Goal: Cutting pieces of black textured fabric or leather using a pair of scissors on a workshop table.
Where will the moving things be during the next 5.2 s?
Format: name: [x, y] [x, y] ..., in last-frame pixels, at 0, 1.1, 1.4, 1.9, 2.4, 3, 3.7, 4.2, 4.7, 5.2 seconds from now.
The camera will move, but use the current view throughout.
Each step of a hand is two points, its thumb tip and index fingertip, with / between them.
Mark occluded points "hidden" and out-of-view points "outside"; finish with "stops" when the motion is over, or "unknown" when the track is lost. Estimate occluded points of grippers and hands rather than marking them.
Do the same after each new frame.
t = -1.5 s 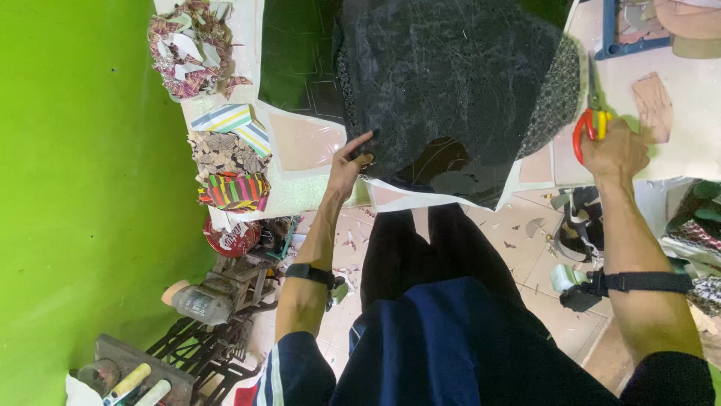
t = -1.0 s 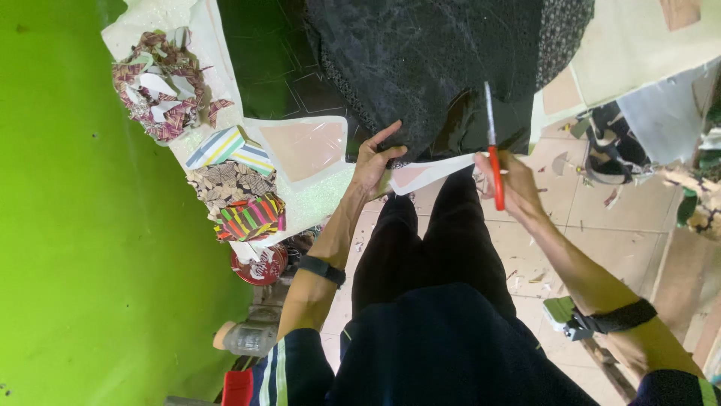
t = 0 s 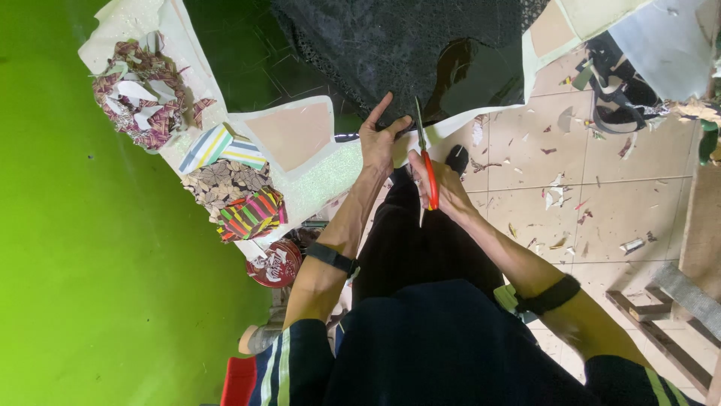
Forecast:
red and yellow scissors: [425, 156] [424, 158] [423, 151] [423, 145] [422, 145] [423, 147] [423, 142] [427, 140] [424, 132] [425, 131]
large black textured fabric: [394, 43] [397, 37] [397, 38] [399, 38] [398, 34] [401, 34] [405, 38] [407, 37] [414, 34] [416, 34]
right hand: [412, 152]/[416, 183] [412, 158]/[423, 189] [410, 151]/[420, 181] [411, 145]/[419, 174] [410, 148]/[421, 176] [411, 150]/[422, 178] [410, 142]/[423, 174] [418, 139]/[421, 169] [410, 130]/[417, 158] [414, 131]/[426, 161]

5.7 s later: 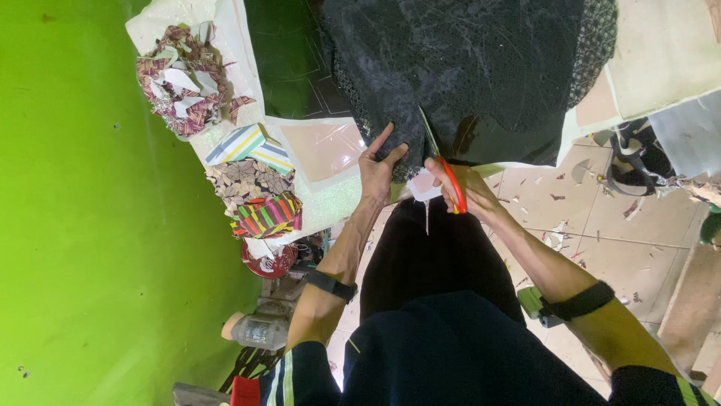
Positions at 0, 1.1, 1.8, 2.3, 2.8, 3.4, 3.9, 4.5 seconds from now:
red and yellow scissors: [440, 160] [434, 147] [432, 142] [421, 130] [414, 132] [407, 127] [409, 127] [392, 125]
large black textured fabric: [453, 70] [452, 58] [450, 52] [438, 49] [425, 47] [422, 45] [422, 45] [405, 52]
left hand: [405, 147]/[395, 124] [396, 141]/[384, 118] [387, 134]/[377, 115] [383, 134]/[368, 110] [370, 131]/[358, 111] [370, 133]/[355, 109] [367, 133]/[353, 111] [361, 137]/[345, 113]
right hand: [432, 158]/[437, 188] [423, 147]/[439, 176] [420, 144]/[443, 169] [407, 131]/[432, 154] [403, 137]/[432, 159] [393, 132]/[424, 153] [396, 136]/[433, 150] [379, 134]/[414, 149]

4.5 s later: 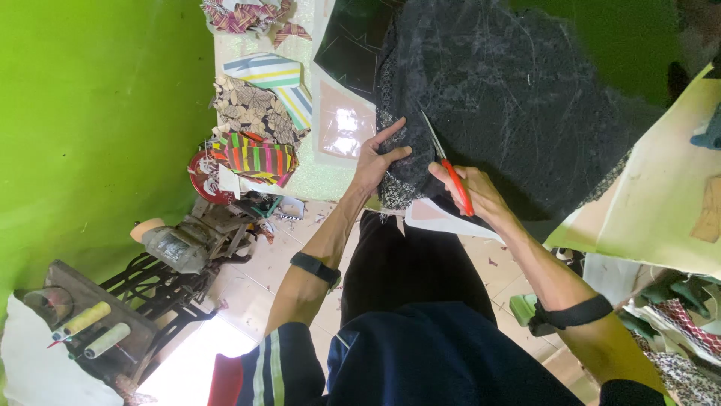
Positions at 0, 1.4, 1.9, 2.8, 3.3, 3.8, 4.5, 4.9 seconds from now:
red and yellow scissors: [446, 162] [421, 148] [421, 135] [439, 122] [439, 151] [455, 145] [449, 170] [416, 128]
large black textured fabric: [498, 107] [479, 104] [486, 101] [510, 94] [509, 102] [498, 108] [521, 126] [489, 107]
small black textured fabric piece: hidden hidden hidden [364, 80] [379, 47] [334, 91] [393, 58] [348, 92]
left hand: [409, 152]/[406, 120] [388, 152]/[384, 114] [376, 147]/[381, 109] [389, 104]/[380, 85] [409, 77]/[399, 37] [372, 105]/[352, 88] [433, 75]/[423, 44] [385, 96]/[365, 72]
right hand: [433, 165]/[450, 193] [407, 153]/[427, 178] [410, 135]/[433, 165] [436, 116]/[436, 152] [430, 157]/[439, 173] [439, 164]/[468, 160] [462, 169]/[431, 183] [418, 127]/[403, 150]

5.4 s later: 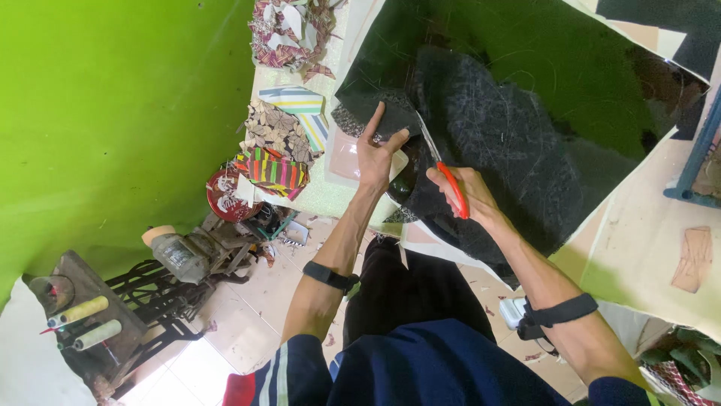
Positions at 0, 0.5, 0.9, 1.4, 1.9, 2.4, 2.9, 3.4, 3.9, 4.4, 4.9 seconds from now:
red and yellow scissors: [440, 166] [447, 203] [419, 177] [424, 162] [442, 197] [396, 154] [371, 184] [382, 162] [407, 155] [479, 258] [470, 274]
large black textured fabric: [498, 147] [493, 154] [484, 158] [481, 160] [506, 161] [479, 149] [462, 154] [479, 155] [480, 162] stops
small black textured fabric piece: [374, 115] [380, 114] [351, 116] [328, 125] [369, 56] [333, 126] [305, 130] [315, 139] [326, 139] [475, 168] [499, 180]
left hand: [406, 133]/[386, 102] [402, 131]/[386, 99] [385, 140]/[370, 107] [361, 145]/[343, 113] [402, 98]/[393, 59] [358, 142]/[340, 113] [336, 148]/[317, 117] [334, 156]/[315, 124] [344, 164]/[329, 130] [455, 198]/[460, 176] [481, 220]/[486, 192]
right hand: [429, 171]/[441, 193] [439, 211]/[446, 226] [423, 172]/[406, 197] [420, 157]/[421, 187] [456, 195]/[428, 214] [405, 145]/[384, 180] [378, 170]/[362, 202] [378, 162]/[383, 190] [402, 153]/[401, 180] [467, 263]/[465, 273] [466, 275]/[450, 286]

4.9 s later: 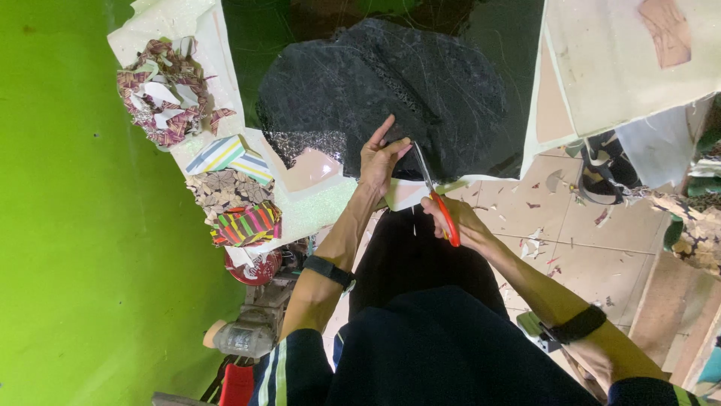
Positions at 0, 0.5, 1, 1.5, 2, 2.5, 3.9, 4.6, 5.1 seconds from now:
red and yellow scissors: [434, 194] [436, 187] [442, 202] [440, 206] [429, 189] [435, 185] [430, 184] [432, 182] [450, 198]
small black textured fabric piece: [392, 99] [394, 93] [404, 101] [404, 91] [401, 94] [403, 93] [404, 97] [404, 97] [396, 95]
left hand: [406, 142]/[394, 117] [406, 139]/[389, 103] [408, 150]/[401, 127] [402, 139]/[395, 116] [408, 138]/[407, 121] [393, 146]/[391, 117] [411, 142]/[400, 121] [411, 145]/[402, 116] [409, 141]/[380, 93]
right hand: [425, 198]/[430, 216] [428, 191]/[429, 209] [434, 207]/[440, 223] [432, 211]/[434, 230] [419, 188]/[418, 212] [430, 184]/[423, 211] [422, 183]/[421, 210] [424, 183]/[423, 207] [435, 211]/[447, 210]

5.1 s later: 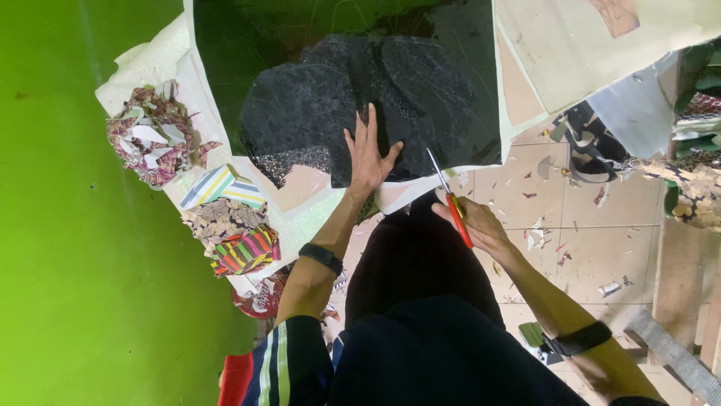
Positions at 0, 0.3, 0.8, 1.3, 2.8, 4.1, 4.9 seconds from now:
red and yellow scissors: [449, 196] [458, 195] [466, 182] [453, 198] [494, 208] [488, 216] [472, 197]
large black textured fabric: [351, 107] [331, 80] [337, 116] stops
small black textured fabric piece: [383, 104] [369, 72] [398, 131] [399, 132] [428, 137] [410, 146] [410, 146]
left hand: [401, 146]/[368, 103] [380, 105]/[337, 69] [394, 158]/[385, 137] [383, 175]/[380, 166] [445, 173]/[429, 158] [429, 179]/[418, 160] [440, 180]/[421, 159]
right hand: [435, 210]/[449, 209] [444, 205]/[461, 209] [452, 193]/[469, 200] [442, 208]/[466, 224] [487, 214]/[494, 230] [484, 223]/[492, 234] [466, 206]/[481, 221]

